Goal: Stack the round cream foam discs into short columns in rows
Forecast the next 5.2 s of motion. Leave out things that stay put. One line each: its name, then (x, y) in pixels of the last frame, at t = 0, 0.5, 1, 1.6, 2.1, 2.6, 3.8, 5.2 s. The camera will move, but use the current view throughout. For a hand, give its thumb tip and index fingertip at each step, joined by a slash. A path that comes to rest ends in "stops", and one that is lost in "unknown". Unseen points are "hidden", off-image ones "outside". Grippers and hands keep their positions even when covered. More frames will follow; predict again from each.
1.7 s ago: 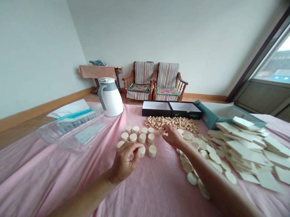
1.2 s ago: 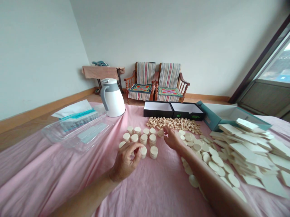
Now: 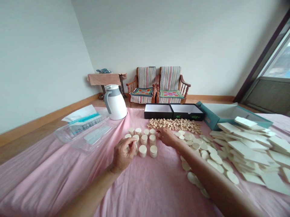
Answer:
round cream foam disc: hidden (176, 133) (176, 132) (168, 130) (161, 133) (160, 133) (162, 133) (162, 131)
right hand: (161, 136)/(157, 134) (176, 133)/(174, 132) (176, 134)/(174, 133) (170, 133)/(167, 129) (167, 135)/(165, 133) (160, 137)/(161, 132) (164, 136)/(162, 131) (163, 132)/(163, 131)

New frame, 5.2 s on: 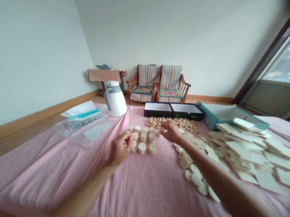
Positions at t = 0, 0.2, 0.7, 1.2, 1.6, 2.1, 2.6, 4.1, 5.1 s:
round cream foam disc: hidden hidden (164, 124) (160, 130) stops
right hand: (162, 130)/(162, 130) (160, 131)/(161, 129) (163, 125)/(163, 124) (163, 132)/(159, 130) (163, 134)/(158, 132) (163, 129)/(161, 126) (159, 132)/(162, 131) (158, 134)/(160, 132) (163, 136)/(161, 133)

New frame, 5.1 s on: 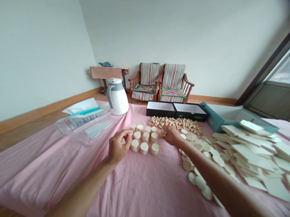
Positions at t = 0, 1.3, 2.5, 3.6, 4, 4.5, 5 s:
right hand: (166, 136)/(164, 133) (169, 133)/(167, 134) (165, 135)/(159, 129) (163, 133)/(163, 132) (164, 131)/(165, 129) (163, 131)/(162, 130) (166, 136)/(164, 130)

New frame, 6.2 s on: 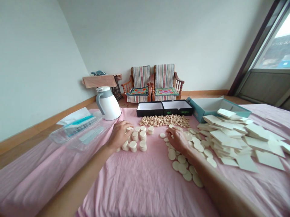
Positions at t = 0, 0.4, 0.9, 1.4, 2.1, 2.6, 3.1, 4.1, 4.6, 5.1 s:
left hand: (133, 129)/(135, 128) (141, 128)/(144, 126) unknown
right hand: (169, 134)/(167, 135) (168, 135)/(166, 135) (168, 135)/(166, 135) (169, 135)/(166, 135) (169, 135)/(166, 135) (168, 135)/(166, 135) (168, 135)/(166, 135) (168, 136)/(166, 136) (168, 136)/(165, 136) (164, 138)/(163, 137)

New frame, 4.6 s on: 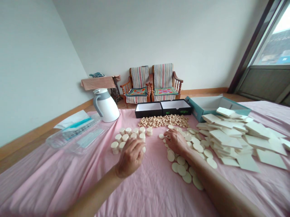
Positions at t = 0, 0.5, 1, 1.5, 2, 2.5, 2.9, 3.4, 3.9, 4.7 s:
round cream foam disc: (161, 136) (161, 136) (156, 130) (148, 128) stops
round cream foam disc: hidden hidden hidden hidden (166, 154) (162, 148) (153, 143) (149, 141) stops
round cream foam disc: hidden hidden hidden hidden hidden hidden hidden (168, 137) (168, 137) (156, 137)
left hand: (141, 148)/(146, 148) (145, 165)/(146, 171) (127, 148)/(131, 152) (124, 147)/(129, 151) (125, 146)/(130, 150) (126, 146)/(130, 149) (126, 146)/(130, 149) (126, 146)/(131, 150) stops
right hand: (167, 137)/(164, 137) (163, 139)/(162, 138) (157, 132)/(156, 131) (152, 128)/(154, 127) (171, 157)/(165, 154) (164, 148)/(158, 148) (158, 141)/(154, 139) (154, 142)/(150, 140) (171, 137)/(171, 138) (160, 139)/(158, 137)

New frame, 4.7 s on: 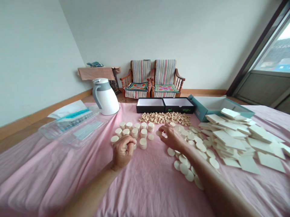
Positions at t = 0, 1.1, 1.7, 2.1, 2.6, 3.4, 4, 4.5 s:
round cream foam disc: (159, 133) (150, 137) (150, 137) (150, 137) hidden hidden hidden hidden
round cream foam disc: hidden (170, 133) (170, 133) (159, 132) (150, 136) (150, 136) (150, 136) hidden
round cream foam disc: (168, 138) (168, 138) (168, 138) hidden hidden (163, 139) (155, 134) (151, 136)
right hand: (162, 135)/(161, 133) (171, 129)/(166, 127) (173, 130)/(171, 127) (160, 133)/(160, 132) (155, 133)/(157, 131) (167, 142)/(160, 138) (159, 137)/(155, 133) (159, 140)/(154, 142)

